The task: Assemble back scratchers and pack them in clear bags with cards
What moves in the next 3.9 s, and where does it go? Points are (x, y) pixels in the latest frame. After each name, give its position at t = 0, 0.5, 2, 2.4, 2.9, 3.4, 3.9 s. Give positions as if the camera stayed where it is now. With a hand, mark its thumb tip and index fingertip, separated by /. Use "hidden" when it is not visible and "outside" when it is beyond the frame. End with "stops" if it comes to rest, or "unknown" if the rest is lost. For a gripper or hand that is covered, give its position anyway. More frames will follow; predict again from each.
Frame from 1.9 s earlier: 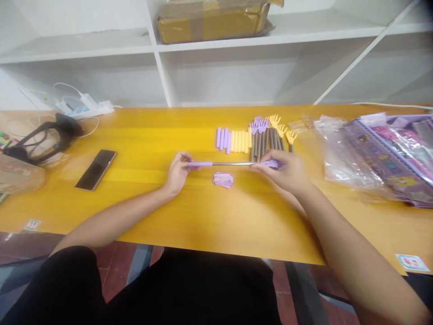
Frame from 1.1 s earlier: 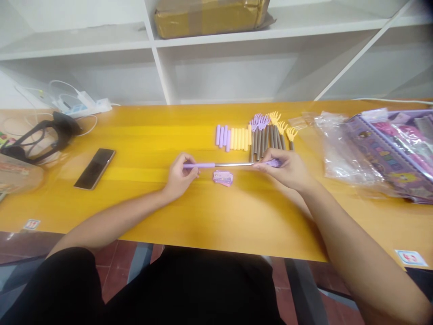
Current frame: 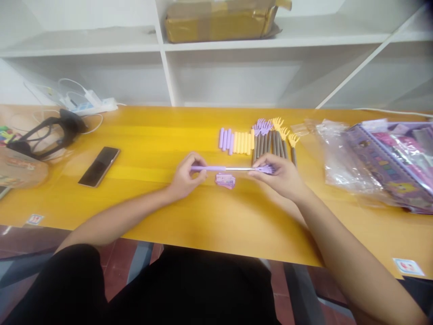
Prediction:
purple telescopic back scratcher: (232, 169) (226, 123) (228, 122) (225, 126) (225, 126) (225, 123) (231, 111)
left hand: (206, 170)/(203, 167) (208, 129)/(201, 132) (195, 119)/(192, 131) (188, 129)/(193, 137) (190, 123)/(194, 134) (193, 124)/(196, 131) (194, 101)/(190, 124)
right hand: (246, 173)/(254, 172) (253, 122)/(261, 128) (279, 102)/(274, 117) (262, 121)/(254, 130) (261, 126)/(255, 131) (264, 124)/(259, 131) (274, 111)/(271, 119)

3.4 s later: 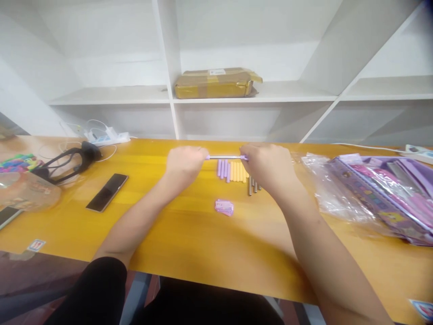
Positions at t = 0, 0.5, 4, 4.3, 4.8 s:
purple telescopic back scratcher: (222, 157) (226, 149) (244, 133) (238, 135) (239, 136)
left hand: (196, 157)/(199, 162) (197, 142)/(194, 157) (160, 132)/(163, 142) (157, 133)/(157, 144) (160, 135)/(157, 145)
right hand: (253, 158)/(250, 164) (259, 150)/(258, 156) (335, 128)/(333, 137) (330, 128)/(330, 139) (328, 128)/(333, 140)

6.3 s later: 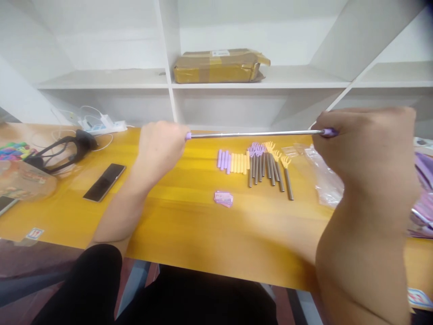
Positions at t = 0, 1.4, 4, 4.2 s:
purple telescopic back scratcher: (247, 135) (229, 155) (265, 118) hidden
left hand: (183, 135)/(180, 148) (201, 153)/(202, 164) (144, 112)/(140, 126) unknown
right hand: (336, 138)/(334, 142) (268, 162)/(266, 164) unknown

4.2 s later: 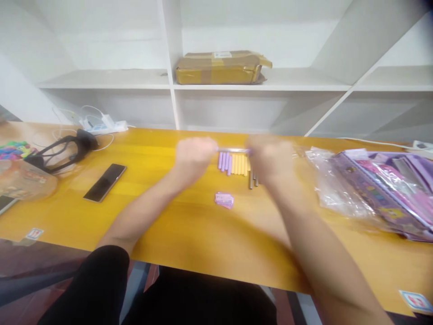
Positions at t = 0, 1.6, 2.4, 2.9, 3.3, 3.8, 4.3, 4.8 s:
purple telescopic back scratcher: hidden (193, 149) (232, 133) (235, 129) (308, 115) (274, 144) (272, 148) (262, 162)
clear plastic bag: hidden hidden hidden (212, 136) (204, 134) (172, 112) (161, 107) (176, 116)

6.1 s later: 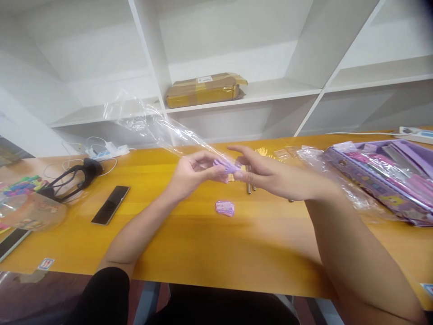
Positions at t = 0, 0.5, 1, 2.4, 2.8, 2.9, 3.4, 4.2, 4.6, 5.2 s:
purple telescopic back scratcher: (246, 175) (214, 149) (185, 147) (192, 148) (190, 146) (189, 143) (194, 144) (200, 150) (199, 197) (196, 212)
clear plastic bag: (167, 133) (142, 128) (153, 139) (188, 146) (185, 142) (183, 139) (191, 141) (197, 145) (197, 191) (194, 206)
left hand: (228, 168)/(222, 166) (188, 138)/(184, 140) (200, 146)/(197, 146) (216, 157)/(210, 150) (223, 165)/(220, 158) (230, 178)/(221, 164) (230, 183)/(226, 170) (221, 186)/(216, 180) (209, 236)/(211, 221) (190, 192)/(191, 190)
right hand: (232, 177)/(224, 151) (244, 164)/(249, 174) (236, 163)/(236, 166) (225, 169)/(225, 171) (222, 170)/(226, 171) (222, 169)/(228, 171) (219, 172)/(226, 183) (219, 178)/(220, 193) (208, 231)/(210, 239) (211, 241)/(216, 244)

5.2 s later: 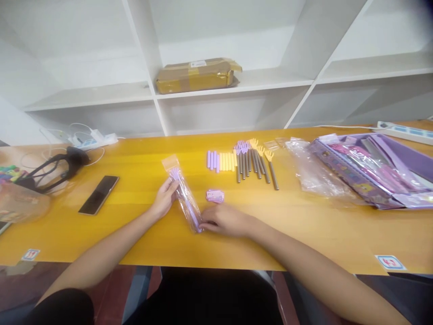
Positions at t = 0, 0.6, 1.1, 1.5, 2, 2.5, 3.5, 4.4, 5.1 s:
purple telescopic back scratcher: (186, 200) (185, 208) (199, 235) (203, 246) (204, 261) (203, 264) (205, 264) (201, 260) (202, 261)
clear plastic bag: (184, 195) (184, 204) (199, 231) (203, 242) (204, 261) (203, 264) (205, 261) (201, 258) (202, 259)
small purple printed card: (215, 195) (213, 195) (216, 191) (217, 190) (203, 205) (199, 215) (207, 188) (205, 194) (200, 204)
left hand: (180, 181)/(181, 180) (180, 181)/(182, 183) (193, 198)/(195, 198) (196, 202)/(200, 208) (202, 207)/(196, 205) (202, 219)/(202, 196) (202, 222)/(208, 202) (189, 208)/(202, 194) (189, 210)/(203, 193)
right hand: (200, 228)/(204, 230) (214, 193)/(216, 193) (219, 192)/(221, 189) (221, 187)/(222, 187) (213, 207)/(216, 207) (212, 218)/(217, 220) (211, 194)/(218, 194) (215, 197)/(211, 190) (214, 203)/(205, 200)

